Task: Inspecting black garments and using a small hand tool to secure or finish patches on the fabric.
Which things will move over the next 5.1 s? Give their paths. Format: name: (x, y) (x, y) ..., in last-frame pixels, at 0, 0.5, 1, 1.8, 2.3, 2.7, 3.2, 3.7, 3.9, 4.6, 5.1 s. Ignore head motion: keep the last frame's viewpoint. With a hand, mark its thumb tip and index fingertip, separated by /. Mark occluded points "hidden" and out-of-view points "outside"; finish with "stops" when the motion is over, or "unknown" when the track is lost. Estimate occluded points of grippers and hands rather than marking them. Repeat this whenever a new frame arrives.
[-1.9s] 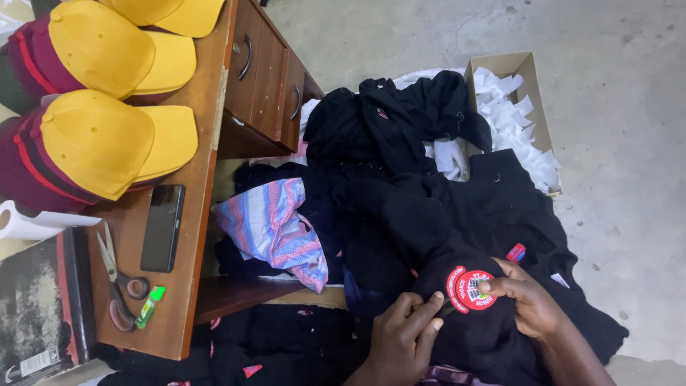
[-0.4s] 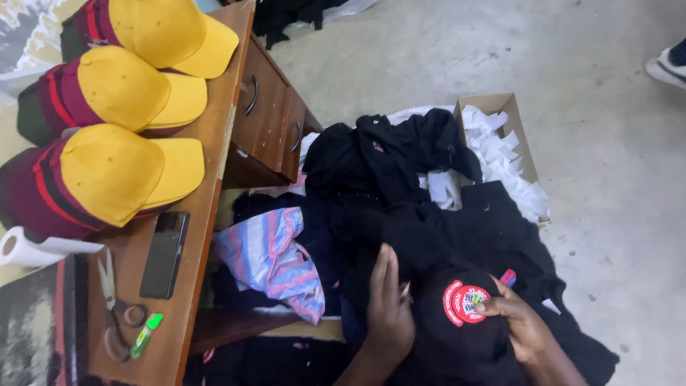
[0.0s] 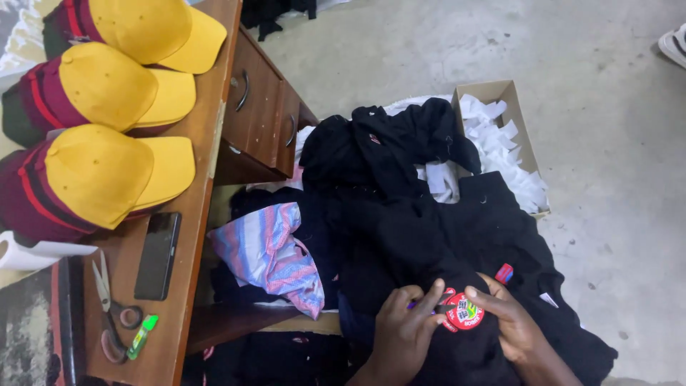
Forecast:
black sweater with red patch: (445, 287) (446, 292) (443, 290) (441, 290) (436, 281) (439, 291) (476, 269) (470, 267) (468, 267) (445, 289) (440, 294)
purple thread snips: (427, 306) (433, 308) (404, 320) hidden hidden (430, 337) (278, 343) (165, 348) stops
green lighter: (141, 337) (141, 337) (141, 337) (141, 337) (141, 337) (141, 337) (141, 337) (141, 337) (120, 344) (409, 364) (422, 346)
left hand: (444, 313)/(438, 282) (441, 311)/(441, 292) (426, 314)/(420, 288) outside/(460, 380) (441, 338)/(463, 318) (459, 344)/(445, 306) (292, 288)/(285, 265) (139, 349)/(134, 330) (144, 338)/(138, 321) (408, 369)/(429, 361) (422, 323)/(434, 358)
right hand: (467, 290)/(455, 278) (467, 299)/(462, 289) (467, 292)/(452, 291) (473, 275)/(448, 278) (475, 286)/(463, 269) (483, 294)/(467, 271) (421, 313)/(418, 289) unknown

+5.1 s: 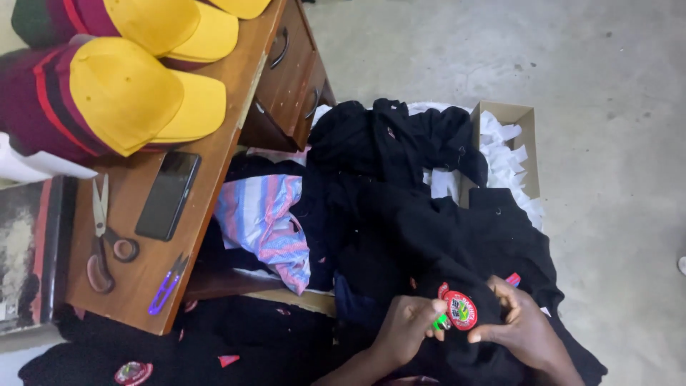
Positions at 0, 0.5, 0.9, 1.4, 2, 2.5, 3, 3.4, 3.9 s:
green lighter: (441, 321) (432, 308) (426, 307) (426, 307) (432, 316) (432, 316) (426, 303) stops
left hand: (440, 301)/(442, 336) (436, 293)/(431, 325) (439, 290)/(433, 325) (443, 291)/(429, 323) (447, 305)/(424, 329) (449, 300)/(433, 325) (443, 287)/(423, 315) (439, 286)/(415, 313) (442, 289)/(418, 315)

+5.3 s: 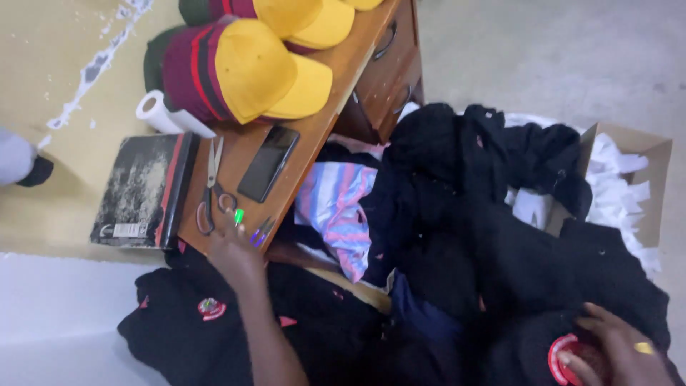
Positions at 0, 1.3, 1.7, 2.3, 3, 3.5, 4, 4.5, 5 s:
black sweater with red patch: (536, 316) hidden (502, 234) (534, 277) (534, 277) (534, 277) (534, 277) hidden hidden
purple thread snips: (260, 233) hidden hidden hidden hidden hidden (382, 323) (466, 303) (515, 291)
black sweater with red patch: hidden (411, 210) (411, 174) (487, 179) (534, 114) (569, 185) outside (532, 303) (525, 302)
left hand: (239, 224)/(226, 203) (384, 216)/(373, 215) (401, 185)/(407, 190) (454, 178)/(466, 164) (405, 154)/(418, 146) (468, 173)/(464, 164) (407, 306)/(406, 293) (487, 265)/(497, 243) (513, 302)/(525, 273)

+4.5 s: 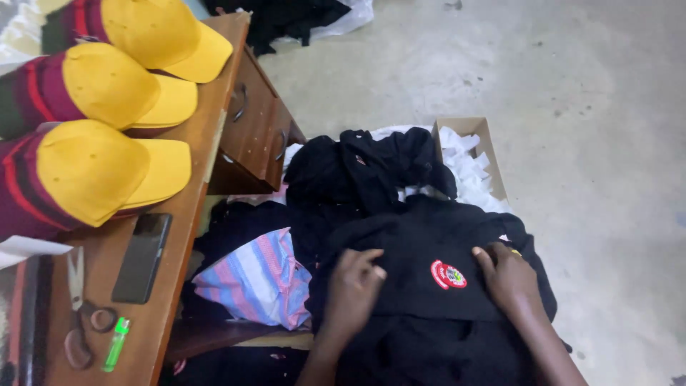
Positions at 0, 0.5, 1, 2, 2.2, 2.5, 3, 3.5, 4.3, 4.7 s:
purple thread snips: (342, 322) (395, 293) (422, 302) (415, 295) (412, 290) (417, 288) (421, 290) (423, 299) stops
left hand: (377, 274)/(378, 252) (407, 297)/(407, 268) (427, 311)/(425, 290) (423, 300)/(428, 288) (422, 296)/(424, 280) (427, 295)/(428, 279) (426, 293)/(432, 280) (431, 304)/(432, 281) (430, 304)/(432, 283) (434, 300)/(439, 290)
right hand: (474, 249)/(483, 252) (460, 311)/(457, 282) (473, 299)/(460, 280) (475, 299)/(461, 281) (475, 300)/(460, 282) (477, 301)/(459, 283) (478, 301)/(463, 282) (474, 298)/(458, 283) stops

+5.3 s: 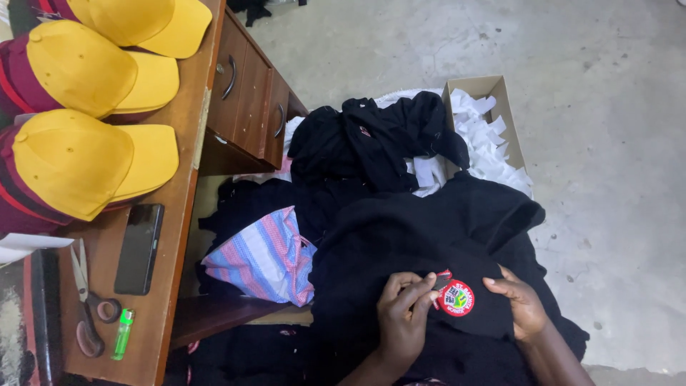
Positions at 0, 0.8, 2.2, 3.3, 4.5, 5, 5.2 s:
purple thread snips: (431, 286) (421, 277) (426, 280) (419, 293) stops
left hand: (433, 290)/(435, 276) (431, 288)/(437, 274) (434, 280)/(444, 277) (425, 303)/(431, 286) stops

